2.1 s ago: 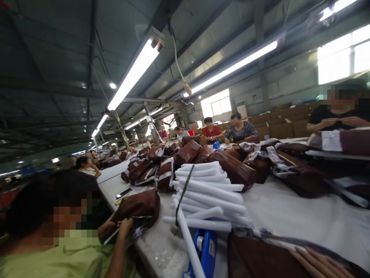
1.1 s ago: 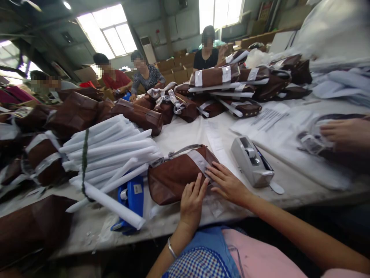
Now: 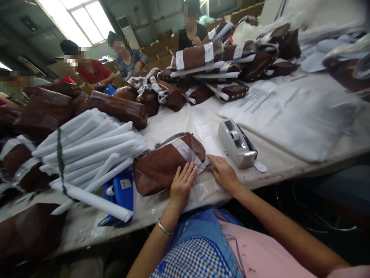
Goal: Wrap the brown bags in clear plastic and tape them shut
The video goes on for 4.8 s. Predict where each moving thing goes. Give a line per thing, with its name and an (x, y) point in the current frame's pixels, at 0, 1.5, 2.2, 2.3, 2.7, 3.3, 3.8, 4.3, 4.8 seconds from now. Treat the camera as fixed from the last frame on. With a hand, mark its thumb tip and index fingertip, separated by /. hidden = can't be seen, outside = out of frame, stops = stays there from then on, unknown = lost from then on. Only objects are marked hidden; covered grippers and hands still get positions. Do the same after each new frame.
right hand: (209, 166)/(206, 155) (166, 143)/(175, 147) (204, 159)/(197, 154) (209, 177)/(202, 172) (194, 198)/(189, 189) (206, 197)/(201, 197) (205, 202)/(200, 190) (195, 167)/(198, 173) (197, 168)/(200, 175)

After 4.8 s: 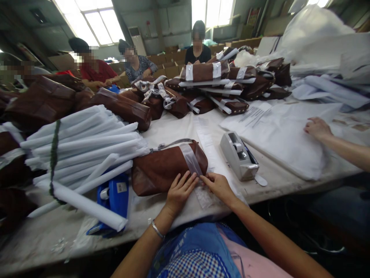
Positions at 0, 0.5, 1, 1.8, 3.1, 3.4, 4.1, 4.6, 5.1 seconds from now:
piece of clear tape: hidden hidden hidden hidden hidden hidden hidden (257, 160) (257, 178)
left hand: (191, 187)/(199, 179) (191, 187)/(199, 179) (191, 187)/(198, 179) (191, 187)/(197, 179) (188, 186)/(194, 180) (190, 186)/(198, 176) (188, 184)/(193, 168) stops
right hand: (201, 176)/(203, 184) (212, 203)/(204, 195) (207, 197)/(201, 197) (205, 195)/(197, 194) (192, 169)/(195, 167) (192, 166)/(196, 163) (250, 155)/(251, 156) (259, 160)/(258, 160) (259, 178)/(258, 178)

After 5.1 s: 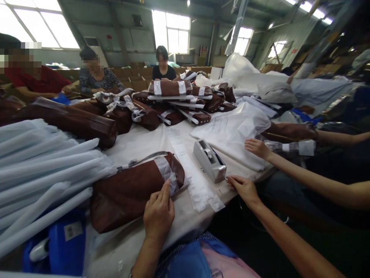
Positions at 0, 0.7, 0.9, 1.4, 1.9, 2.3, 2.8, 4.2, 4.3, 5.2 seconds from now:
brown leather bag: (136, 193) (135, 190) (136, 189) (137, 190) (139, 189) (139, 187) (142, 186) (145, 179) (143, 178) (150, 177)
clear plastic strip: (166, 173) (164, 172) (163, 171) (163, 170) (165, 173) (164, 173) (164, 174) (166, 159) (164, 159) (169, 156)
piece of clear tape: (226, 178) (171, 177) (166, 177) (165, 175) (168, 178) hidden hidden hidden hidden hidden
left hand: (167, 198)/(169, 180) (166, 193)/(162, 176) (165, 193)/(161, 176) (166, 194)/(164, 179) (166, 193)/(164, 179) (150, 211)/(155, 199) (124, 221)/(129, 206) (134, 215)/(139, 200) (132, 215)/(139, 200) (137, 216)/(145, 198)
right hand: (227, 177)/(227, 178) (176, 187)/(179, 183) (170, 181)/(172, 178) (168, 178)/(170, 171) (163, 157)/(161, 153) (169, 184)/(159, 172) (162, 211)/(163, 212) (156, 213)/(152, 201) (164, 216)/(157, 202) (155, 198)/(153, 200)

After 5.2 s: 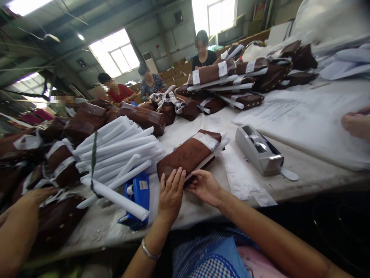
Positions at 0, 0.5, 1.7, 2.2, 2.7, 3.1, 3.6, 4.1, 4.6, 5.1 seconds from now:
brown leather bag: (188, 156) (177, 143) (179, 149) (171, 146) (190, 164) (200, 173) (200, 173) (198, 173) stops
clear plastic strip: (206, 141) (195, 125) (198, 130) (184, 124) (209, 152) (220, 160) stops
clear plastic strip: hidden (227, 153) (216, 202) (199, 195) (187, 207) (180, 154) (181, 154) (181, 153) (167, 153) (177, 154)
left hand: (180, 186)/(185, 172) (164, 162)/(160, 144) (167, 169)/(164, 152) (161, 169)/(157, 156) (184, 192)/(190, 184) (189, 203)/(196, 195) (192, 200)/(197, 196) (193, 202)/(198, 198) stops
right hand: (193, 174)/(191, 175) (227, 177)/(222, 171) (207, 184)/(210, 168) (188, 198)/(181, 186) (195, 209)/(186, 203) (188, 152)/(187, 155) (189, 159)/(187, 158) (188, 155)/(189, 155) (167, 144)/(168, 138) (177, 158)/(176, 148)

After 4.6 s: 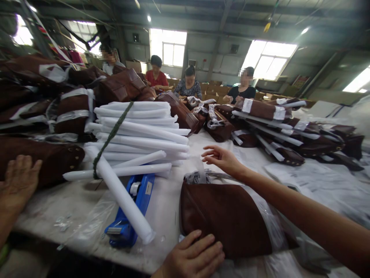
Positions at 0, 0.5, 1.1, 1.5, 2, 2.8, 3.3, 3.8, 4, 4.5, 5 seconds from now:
brown leather bag: (231, 219) (231, 219) (230, 220) (232, 223) (238, 225) (237, 221) (246, 220) (244, 219) (245, 216) (244, 221) (246, 214)
clear plastic strip: (269, 221) (269, 221) (269, 221) (269, 221) (269, 221) (269, 221) (269, 221) (269, 221) (269, 221) (281, 222) (285, 216)
clear plastic strip: (198, 170) (200, 173) (200, 171) (202, 174) (202, 177) (203, 180) (215, 204) (216, 215) (217, 212) (219, 219) (219, 209)
left hand: (213, 260)/(224, 257) (212, 261)/(224, 257) (212, 261)/(224, 258) (214, 268)/(227, 264) (220, 274)/(233, 271) (222, 266)/(233, 262) (224, 268)/(234, 262) (221, 262)/(232, 256) (216, 258)/(227, 252) (212, 248)/(228, 240) (210, 238)/(229, 228)
right hand: (205, 160)/(204, 153) (201, 178)/(200, 165) (197, 177)/(197, 177) (202, 179)/(203, 179) (199, 182)/(201, 183) (200, 184)/(194, 185) (221, 207)/(209, 201) (229, 244)/(216, 233) (233, 250)/(220, 239) outside outside

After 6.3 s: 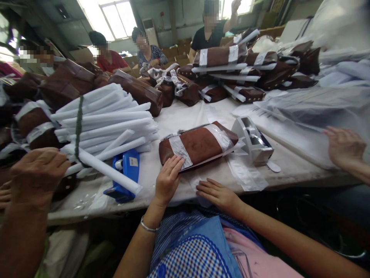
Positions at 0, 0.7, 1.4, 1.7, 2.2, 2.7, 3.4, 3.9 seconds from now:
brown leather bag: (198, 147) (199, 151) (196, 150) (196, 151) (195, 149) (196, 149) (192, 151) (192, 153)
clear plastic strip: (180, 151) (182, 156) (182, 157) stops
left hand: (178, 171)/(184, 160) (182, 178)/(188, 168) (182, 184)/(188, 177) (181, 181)/(187, 175) (182, 182)/(186, 179) (182, 183)/(186, 180) (181, 180)/(186, 168) (179, 180)/(186, 169)
right hand: (208, 198)/(197, 194) (200, 195)/(191, 193) (202, 177)/(192, 177) (197, 196)/(189, 195) (187, 165)/(182, 166) (182, 162)/(187, 158) (261, 136)/(264, 131) (269, 140)/(268, 139)

